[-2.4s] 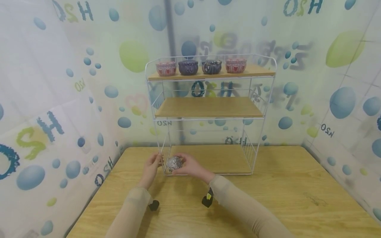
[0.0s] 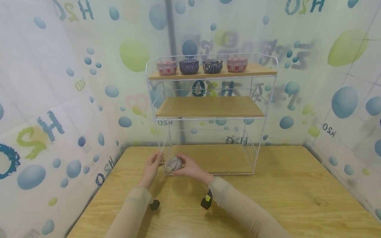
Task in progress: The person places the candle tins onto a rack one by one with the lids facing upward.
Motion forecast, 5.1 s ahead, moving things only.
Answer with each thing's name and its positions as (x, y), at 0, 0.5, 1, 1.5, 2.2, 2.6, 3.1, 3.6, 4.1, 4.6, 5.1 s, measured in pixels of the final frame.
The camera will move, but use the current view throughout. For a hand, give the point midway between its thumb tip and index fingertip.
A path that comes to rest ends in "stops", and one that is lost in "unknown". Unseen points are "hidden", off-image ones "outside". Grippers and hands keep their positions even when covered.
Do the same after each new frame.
silver patterned candle tin: (174, 164) (174, 164) (175, 164) (178, 163) (182, 162) (185, 162) (191, 163) (197, 163) (205, 161) (212, 159) (217, 156)
right hand: (170, 165) (171, 165) (172, 165) (174, 165) (178, 164) (182, 164) (187, 164) (194, 164) (202, 162) (209, 160) (214, 157)

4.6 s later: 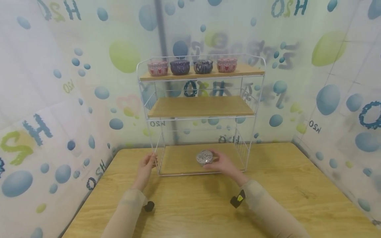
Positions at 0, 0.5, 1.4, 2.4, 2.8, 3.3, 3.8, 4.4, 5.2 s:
silver patterned candle tin: (205, 158) (210, 155) (218, 145) (229, 132) (233, 125) (240, 115) (242, 103) (247, 91) (251, 74)
right hand: (202, 159) (207, 156) (215, 145) (224, 133) (229, 126) (235, 114) (238, 102) (242, 91) (246, 74)

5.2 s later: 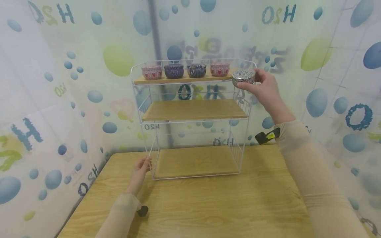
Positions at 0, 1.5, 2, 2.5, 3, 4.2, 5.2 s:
silver patterned candle tin: (243, 78) (245, 69) (244, 67) stops
right hand: (238, 78) (240, 71) (241, 63) (240, 64) (239, 64) (241, 64) (247, 64)

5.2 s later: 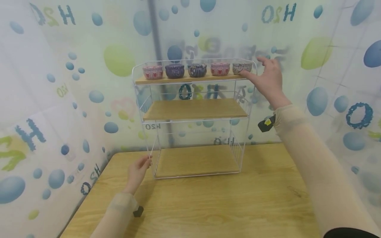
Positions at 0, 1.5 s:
left hand: (148, 157) (138, 153)
right hand: (247, 63) (257, 69)

